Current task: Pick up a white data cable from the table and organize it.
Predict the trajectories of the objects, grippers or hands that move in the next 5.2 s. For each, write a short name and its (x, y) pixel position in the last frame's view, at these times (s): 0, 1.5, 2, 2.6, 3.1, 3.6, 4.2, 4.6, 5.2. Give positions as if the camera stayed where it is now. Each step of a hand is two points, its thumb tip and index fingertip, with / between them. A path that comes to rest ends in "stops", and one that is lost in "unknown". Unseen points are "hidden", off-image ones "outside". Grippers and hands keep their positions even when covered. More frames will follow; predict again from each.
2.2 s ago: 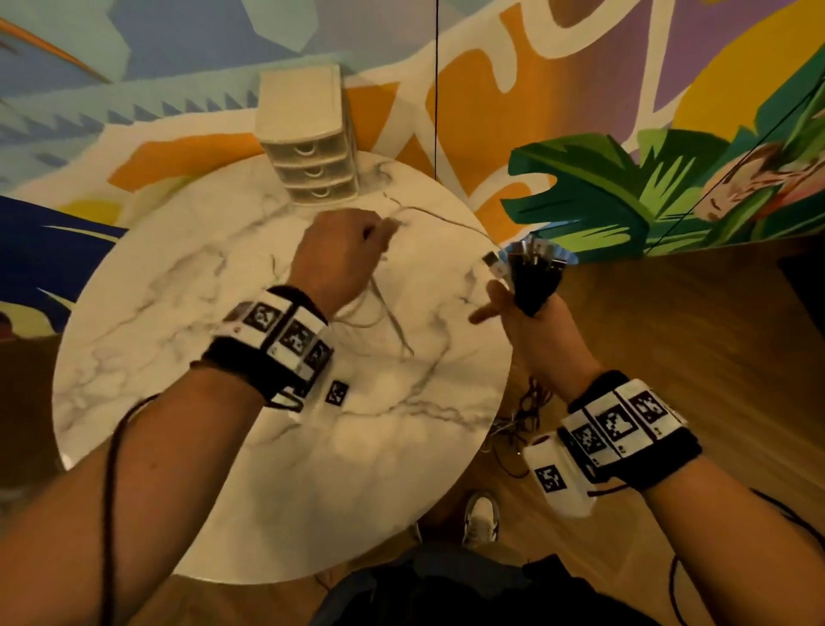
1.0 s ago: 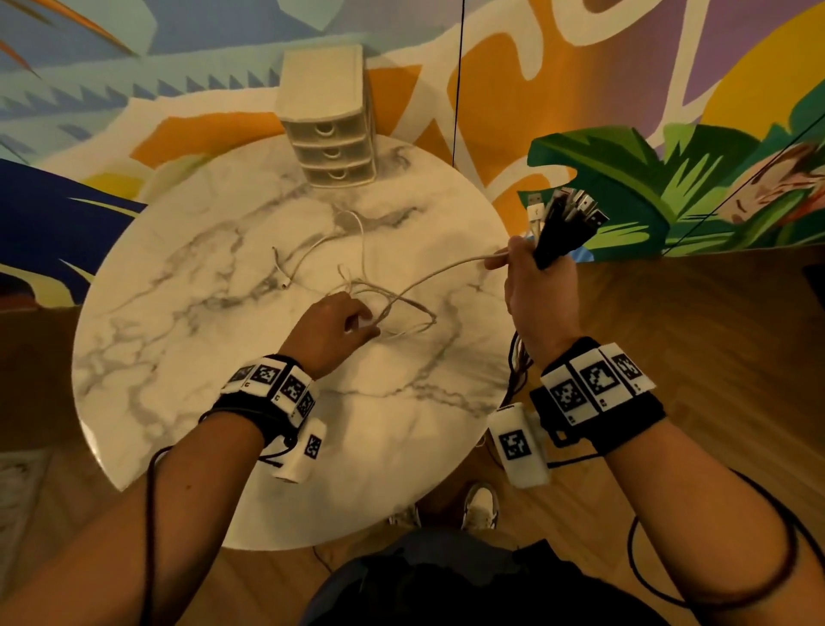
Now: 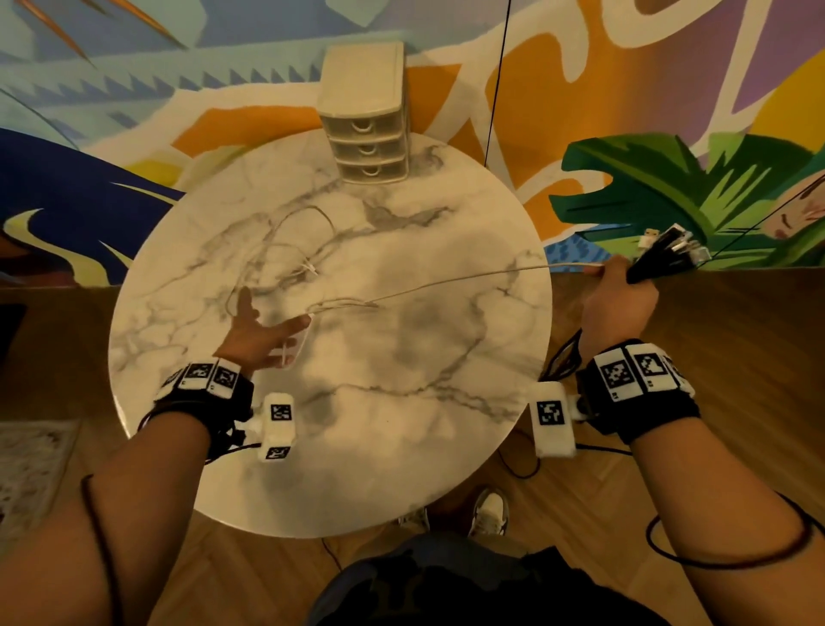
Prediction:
bundle of mostly black cables: (661, 259) (661, 330) (662, 307) (745, 286) (514, 308) (499, 305) (510, 313) (530, 294) (531, 259)
white data cable: (400, 294) (435, 279) (447, 275) (461, 258) (435, 276) (442, 302) (419, 272) (383, 252) (453, 283)
white data cable: (299, 252) (406, 280) (341, 339) (412, 315) (331, 287) (352, 253) (387, 272) (336, 258) (367, 290)
left hand: (307, 321)/(253, 288) (230, 251)/(241, 250) (249, 318)/(229, 316) (376, 247)/(371, 260) (409, 279)/(396, 302) (407, 299)/(431, 282) (348, 211)/(357, 217) (184, 162)/(198, 163) (430, 300)/(443, 275)
right hand: (617, 253)/(600, 262) (629, 324)/(614, 332) (625, 297)/(613, 309) (679, 264)/(670, 282) (470, 298)/(455, 337) (473, 306)/(458, 340) (490, 318)/(482, 347) (512, 302)/(501, 330) (486, 267)/(480, 303)

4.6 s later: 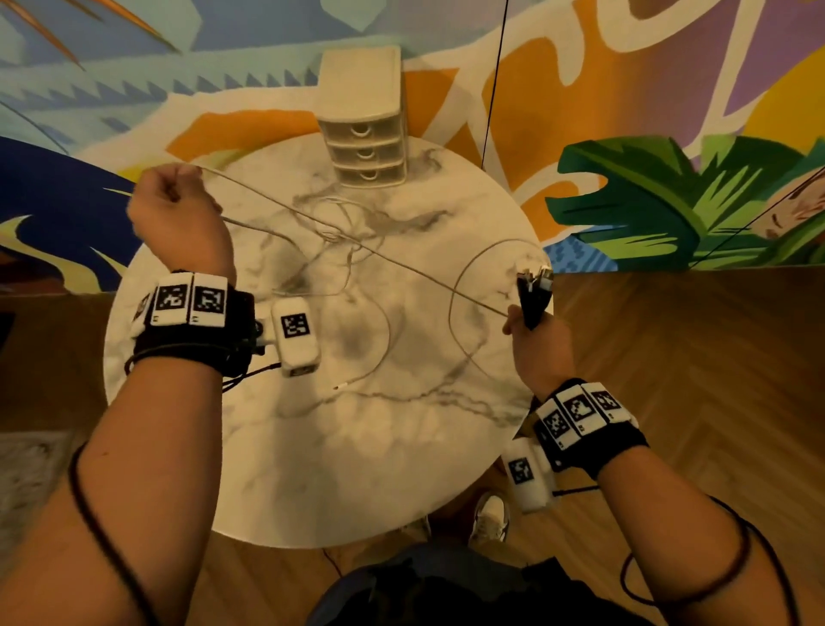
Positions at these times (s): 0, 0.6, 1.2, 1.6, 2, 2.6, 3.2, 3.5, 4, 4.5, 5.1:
bundle of mostly black cables: (534, 298) (538, 265) (581, 324) (575, 321) (643, 328) (612, 314) (620, 340) (597, 322) (550, 285) (582, 299) (610, 292)
white data cable: (387, 258) (458, 289) (447, 332) (408, 274) (436, 299) (514, 313) (486, 238) (472, 269) (452, 292) (451, 295) (494, 324)
white data cable: (338, 265) (369, 294) (394, 318) (351, 264) (330, 288) (414, 345) (387, 268) (415, 283) (423, 337) (341, 307) (338, 350)
left hand: (185, 170)/(199, 171) (435, 306)/(448, 281) (380, 306)/(381, 314) (214, 196)/(231, 204) (201, 292)/(206, 298) (396, 317)/(390, 328) (347, 238)/(360, 241) (379, 252)/(384, 259) (381, 263)/(391, 264) (213, 257)/(230, 252) (308, 322)/(309, 290)
right hand: (516, 306)/(505, 335) (492, 273)/(487, 309) (553, 331)/(544, 356) (553, 334)/(541, 351) (611, 328)/(598, 342) (582, 312)/(563, 327) (581, 333)/(568, 359) (543, 315)/(530, 347) (514, 296)/(497, 312) (553, 305)/(543, 320) (576, 295)/(570, 305)

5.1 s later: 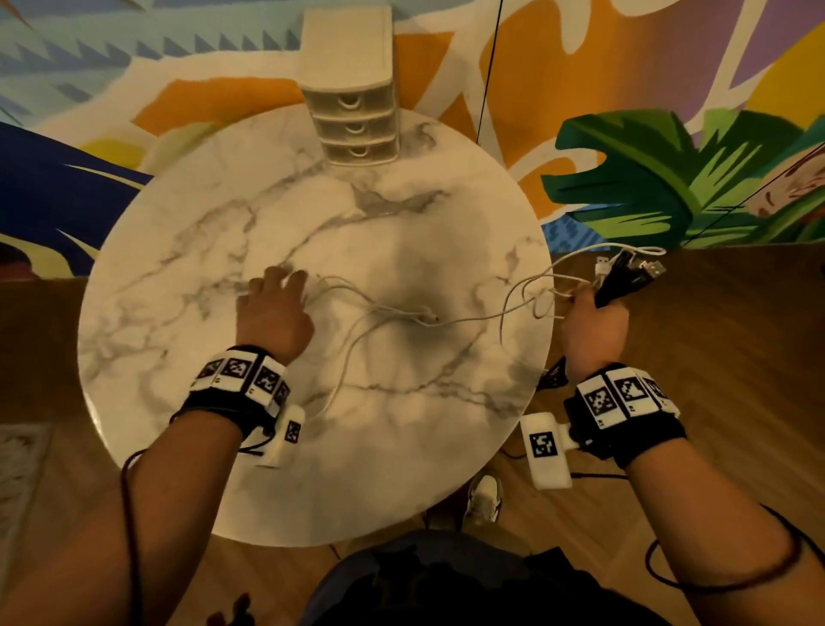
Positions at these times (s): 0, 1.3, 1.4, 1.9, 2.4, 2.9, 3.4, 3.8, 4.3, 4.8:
bundle of mostly black cables: (620, 280) (564, 298) (562, 298) (575, 301) (598, 295) (606, 301) (618, 306) (624, 308) (617, 284) (619, 291)
white data cable: (496, 314) (510, 320) (512, 325) (501, 337) (486, 334) (499, 306) (512, 319) (523, 311) (507, 295) (497, 296)
white data cable: (355, 338) (355, 338) (355, 338) (355, 338) (355, 338) (404, 324) (341, 359) (341, 359) (282, 345) (314, 346)
left hand: (300, 314)/(299, 279) (508, 315)/(508, 311) (509, 318)/(506, 318) (466, 342)/(470, 344) (391, 383)/(413, 362) (391, 265)/(409, 276) (315, 316)/(300, 291) (454, 313)/(464, 310) (365, 323)/(358, 331) (343, 301)/(355, 286)
right hand: (584, 283)/(576, 293) (528, 300)/(522, 328) (524, 303)/(516, 334) (539, 311)/(539, 337) (555, 309)/(554, 326) (567, 310)/(559, 326) (582, 315)/(571, 330) (588, 315)/(580, 327) (581, 292)/(574, 308) (582, 297)/(576, 314)

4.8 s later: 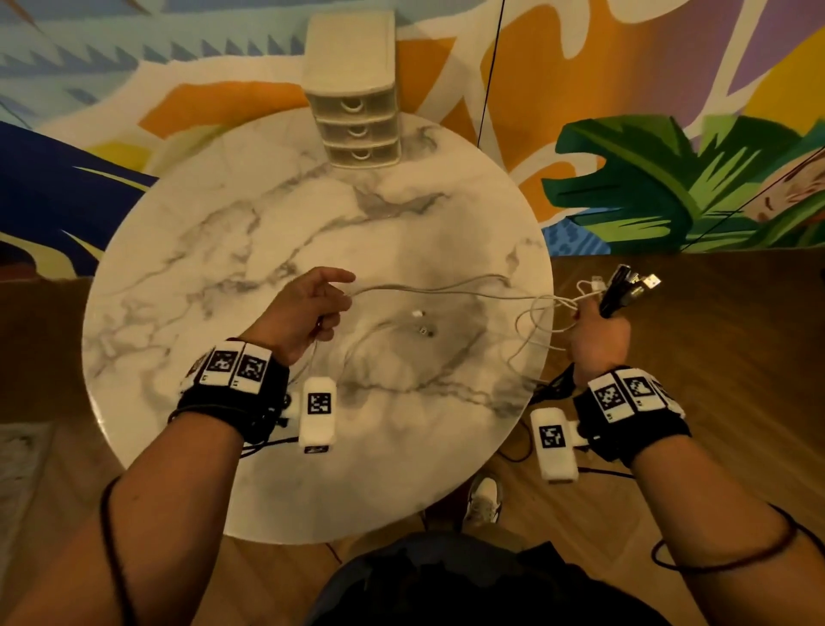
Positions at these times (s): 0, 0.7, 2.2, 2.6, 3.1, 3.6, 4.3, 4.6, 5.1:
bundle of mostly black cables: (617, 292) (630, 290) (633, 297) (674, 297) (656, 300) (644, 296) (573, 328) (611, 303) (618, 318)
white data cable: (496, 296) (500, 317) (522, 303) (570, 315) (571, 327) (577, 325) (538, 372) (554, 358) (575, 352)
white data cable: (316, 342) (333, 412) (295, 307) stops
left hand: (345, 300)/(357, 285) (357, 366)/(364, 374) (436, 357)/(443, 336) (520, 243)/(507, 238) (548, 318)/(540, 325) (567, 316)/(562, 315) (560, 354)/(543, 360) (547, 346)/(548, 348) (481, 348)/(458, 362)
right hand: (581, 297)/(575, 314) (595, 296)/(585, 310) (593, 309)/(582, 320) (627, 302)/(621, 326) (606, 304)/(599, 322) (601, 297)/(593, 324) (562, 330)/(558, 325) (579, 315)/(571, 339) (598, 328)/(608, 353)

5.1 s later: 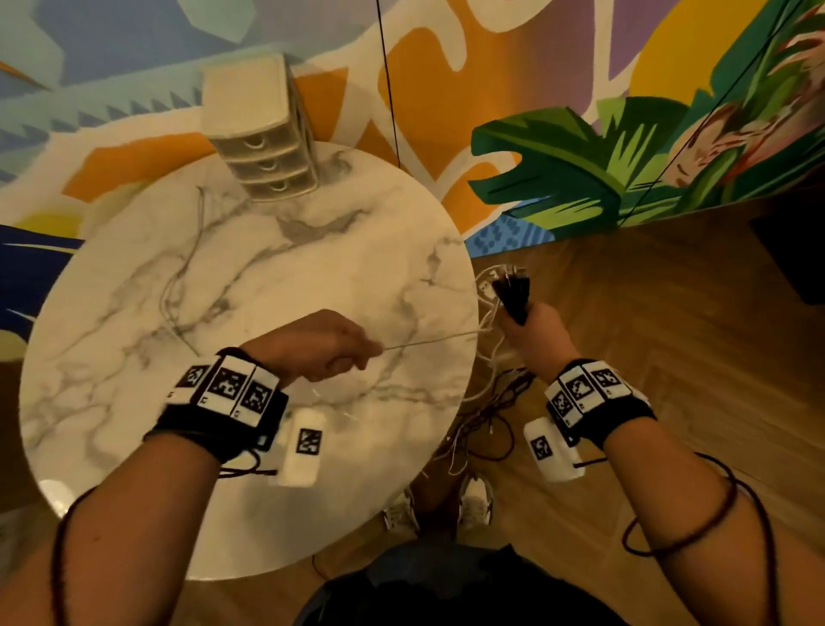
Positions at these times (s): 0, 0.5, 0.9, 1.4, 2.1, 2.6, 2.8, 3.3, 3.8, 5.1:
bundle of mostly black cables: (513, 296) (567, 294) (579, 291) (677, 310) (765, 340) (717, 340) (716, 337) (705, 276) (750, 294) (782, 327)
white data cable: (474, 333) (474, 310) (513, 330) (603, 363) (612, 381) (653, 291) (592, 320) (697, 224) (589, 261) (640, 295)
left hand: (383, 345)/(362, 362) (287, 322)/(269, 335) (432, 369)/(427, 310) (606, 415)/(583, 420) (499, 335)/(498, 354) (652, 218)/(658, 270) (660, 237)/(642, 252) (726, 160)/(716, 238) (547, 341)/(537, 283) (585, 272)/(586, 278)
right hand: (500, 308)/(509, 329) (550, 311)/(557, 333) (557, 310)/(567, 330) (639, 321)/(629, 342) (735, 353)/(734, 383) (679, 345)/(662, 370) (663, 349)/(674, 371) (660, 272)/(632, 283) (690, 312)/(723, 341) (730, 343)/(745, 360)

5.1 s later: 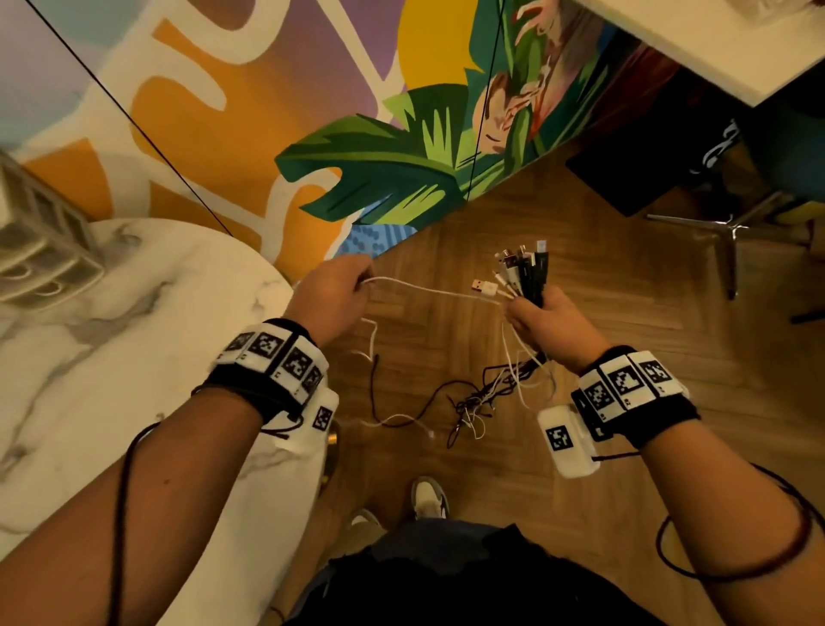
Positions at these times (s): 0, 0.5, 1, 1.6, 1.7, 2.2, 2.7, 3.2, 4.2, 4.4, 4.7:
bundle of mostly black cables: (530, 278) (539, 260) (559, 244) (509, 270) (505, 267) (565, 243) (586, 245) (561, 262) (512, 278) (515, 280) (482, 237)
white data cable: (419, 288) (447, 414) (452, 376) (435, 379) (464, 300) (412, 334) (413, 330) (487, 340) (465, 364) (468, 406) (445, 427)
left hand: (369, 281)/(373, 286) (448, 383)/(471, 342) (456, 340)/(460, 351) (470, 320)/(465, 337) (476, 329)/(480, 338) (392, 356)/(387, 375) (343, 303)/(351, 315) (500, 332)/(488, 289) (550, 312)/(542, 300) (537, 297)/(534, 300) (508, 245)/(512, 263)
right hand: (503, 304)/(514, 317) (500, 281)/(522, 310) (515, 267)/(538, 294) (471, 283)/(477, 313) (466, 284)/(466, 304) (531, 247)/(513, 268) (553, 249)/(535, 267) (523, 271)/(510, 288) (474, 320)/(468, 298) (465, 332)/(477, 324) (432, 359)/(451, 377)

